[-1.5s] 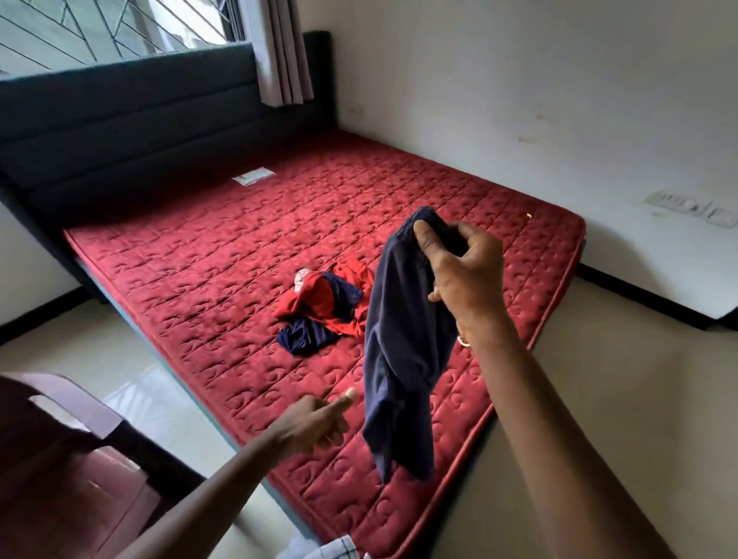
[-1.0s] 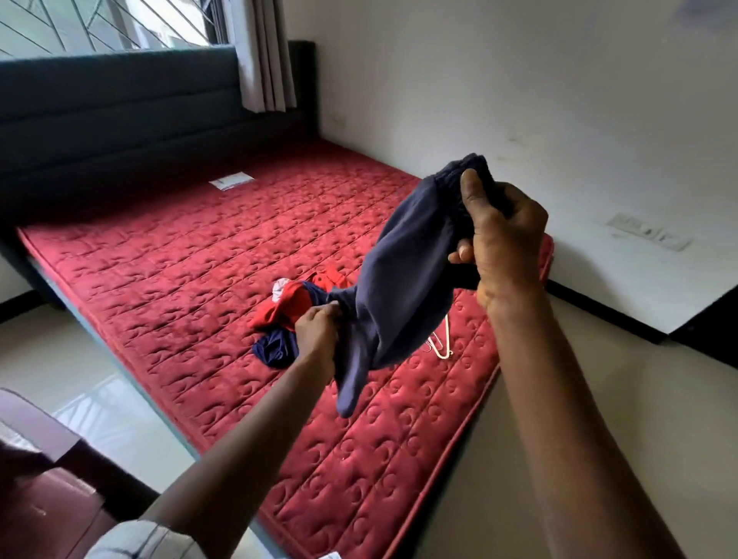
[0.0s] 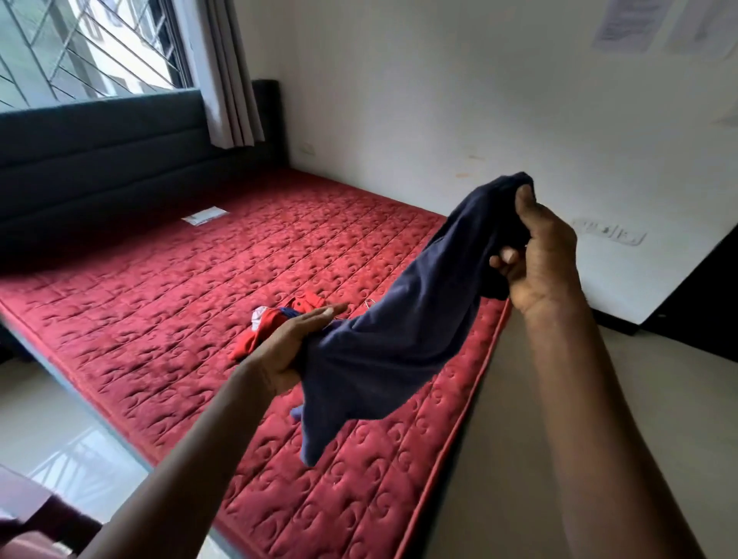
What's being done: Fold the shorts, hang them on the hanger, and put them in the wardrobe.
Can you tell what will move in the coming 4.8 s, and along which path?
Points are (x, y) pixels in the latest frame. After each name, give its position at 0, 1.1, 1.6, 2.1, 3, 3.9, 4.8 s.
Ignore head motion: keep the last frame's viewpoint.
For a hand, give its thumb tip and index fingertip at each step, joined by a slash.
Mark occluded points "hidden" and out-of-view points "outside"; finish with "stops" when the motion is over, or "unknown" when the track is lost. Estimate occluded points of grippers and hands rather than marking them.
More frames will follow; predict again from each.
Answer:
navy blue shorts: (409, 323) (441, 396) (341, 424) (344, 426) (338, 428) stops
left hand: (338, 317)/(349, 315) (354, 440)/(332, 448) (295, 403)/(285, 413) (298, 398)/(292, 411) (307, 496)/(293, 484) (315, 462)/(319, 462) (319, 482)/(327, 485)
right hand: (518, 185)/(518, 215) (479, 273)/(486, 277) (354, 318)/(357, 318) (333, 335)/(345, 324) (360, 526)/(370, 529) (374, 472)/(378, 467) (363, 515)/(364, 507)

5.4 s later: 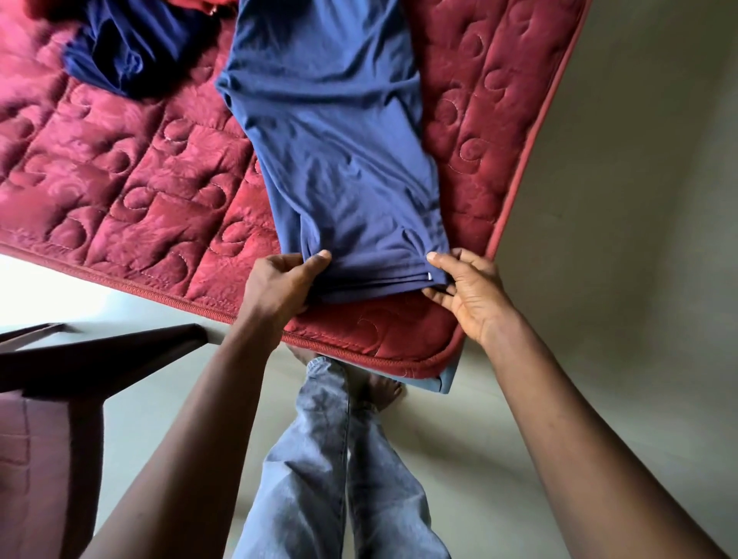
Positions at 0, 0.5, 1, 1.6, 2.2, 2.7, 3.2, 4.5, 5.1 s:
navy blue shorts: (334, 124) (336, 125) (341, 123) (348, 129) (348, 129) (348, 129) (348, 129) (325, 62) (324, 49)
pink plastic hanger: outside outside outside outside outside outside (361, 38) (362, 20) (423, 8)
left hand: (327, 251)/(314, 277) (294, 272)/(301, 289) (296, 293)/(264, 290) (333, 97)/(308, 39) (341, 80)/(306, 36) (331, 82)/(295, 55) (275, 119)/(229, 118) (281, 97)/(277, 103) (250, 51)/(250, 57)
right hand: (426, 258)/(437, 260) (422, 270)/(427, 269) (433, 284)/(445, 271) (370, 114)/(387, 84) outside outside (455, 40)/(444, 37) (403, 74)/(394, 56) (344, 21)/(364, 5)

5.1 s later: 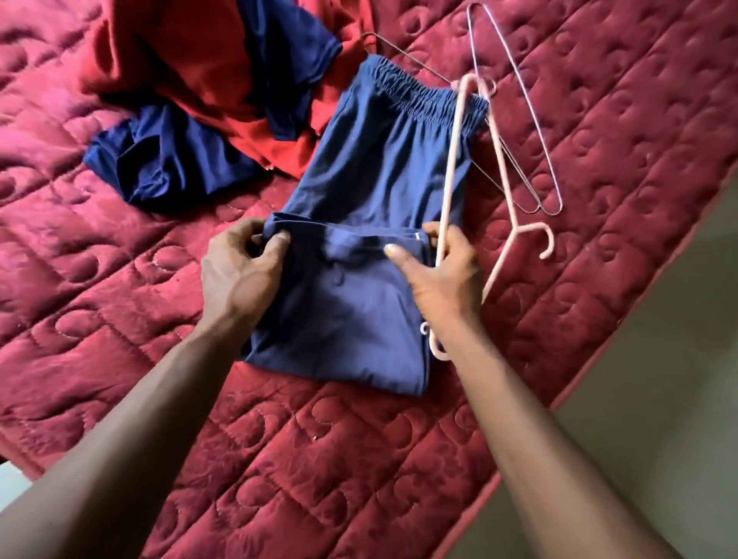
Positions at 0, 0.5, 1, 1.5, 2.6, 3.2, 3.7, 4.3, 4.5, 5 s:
navy blue shorts: (363, 248) (392, 186) (407, 191) (388, 183) (376, 191) (367, 190) (368, 190) (386, 158) (390, 176) (375, 182)
pink plastic hanger: (479, 219) (588, 81) (582, 76) (591, 139) (506, 49) (472, 74) (474, 79) (425, 135) (406, 135) (393, 161)
left hand: (282, 232)/(282, 230) (356, 47)/(353, 50) (378, 146)/(368, 105) (419, 221)/(405, 237) (418, 175)/(399, 214) (410, 185)/(394, 188) (396, 183)/(391, 185) (439, 195)/(439, 157) (365, 174)/(367, 177) (383, 207)/(391, 202)
right hand: (391, 246)/(419, 236) (489, 138)/(507, 129) (522, 146)/(521, 142) (536, 223)/(531, 209) (458, 134)/(453, 133) (445, 185)/(432, 175) (505, 157)/(503, 145) (457, 220)/(442, 200) (428, 215)/(434, 220) (404, 106)/(410, 96)

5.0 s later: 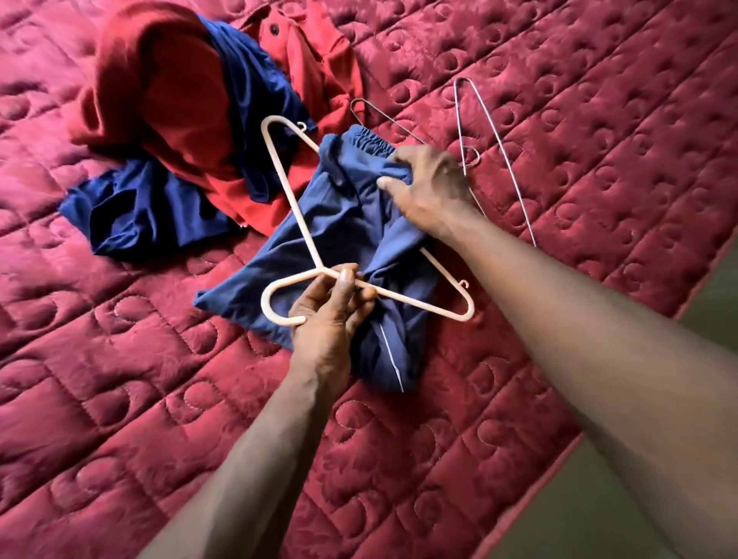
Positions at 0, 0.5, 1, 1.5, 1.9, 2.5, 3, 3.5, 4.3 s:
navy blue shorts: (352, 242) (365, 243) (374, 253) (217, 355) hidden hidden hidden hidden hidden
pink plastic hanger: (340, 248) (318, 311) (270, 367) outside hidden hidden hidden hidden hidden
left hand: (350, 274)/(358, 270) (319, 343)/(326, 337) (256, 408)/(263, 404) outside unknown
right hand: (381, 175)/(390, 164) (445, 187)/(504, 192) (407, 279)/(420, 280) (350, 342)/(413, 303) unknown

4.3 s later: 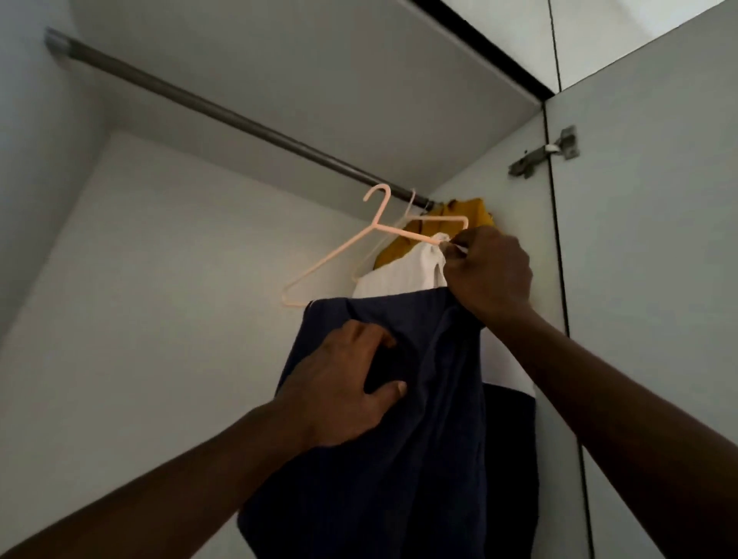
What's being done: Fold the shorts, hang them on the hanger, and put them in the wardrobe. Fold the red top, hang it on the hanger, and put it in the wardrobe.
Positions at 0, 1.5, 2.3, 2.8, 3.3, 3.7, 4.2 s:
navy blue shorts: (386, 426) (345, 338) hidden hidden hidden hidden hidden
pink plastic hanger: (375, 256) (361, 242) hidden hidden hidden hidden hidden
left hand: (408, 385)/(397, 344) (467, 392)/(451, 324) unknown
right hand: (446, 242)/(450, 244) (479, 333)/(496, 283) unknown

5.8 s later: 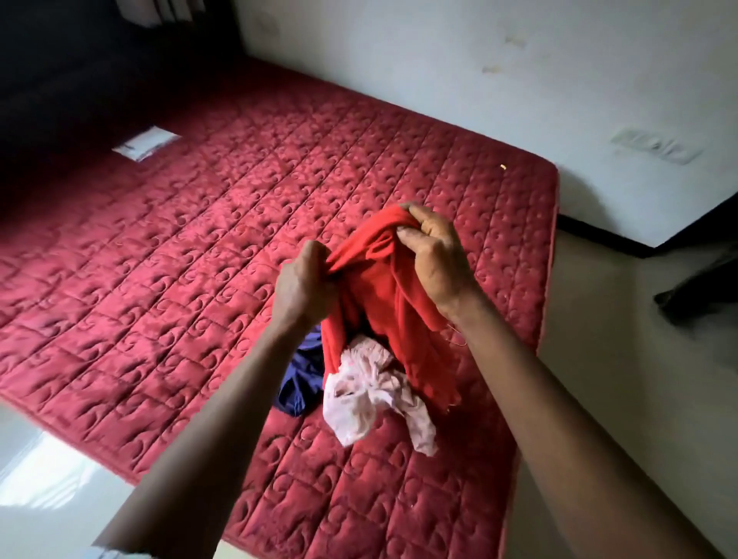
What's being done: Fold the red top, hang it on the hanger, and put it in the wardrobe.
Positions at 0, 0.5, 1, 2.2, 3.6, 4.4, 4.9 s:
red top: (386, 294) (407, 372) (473, 421) (538, 491) (494, 411) (383, 396) (360, 382)
pale pink garment: (369, 394) (387, 474) stops
left hand: (334, 280)/(328, 265) (317, 349)/(333, 317) (390, 430)/(357, 428) outside (354, 399)/(387, 384) (265, 354)/(271, 348) (279, 344)/(281, 322)
right hand: (400, 233)/(380, 223) (568, 269)/(566, 236) (633, 335)/(626, 312) (713, 404)/(684, 388) (715, 358)/(717, 335) (452, 309)/(451, 306) (414, 294)/(418, 282)

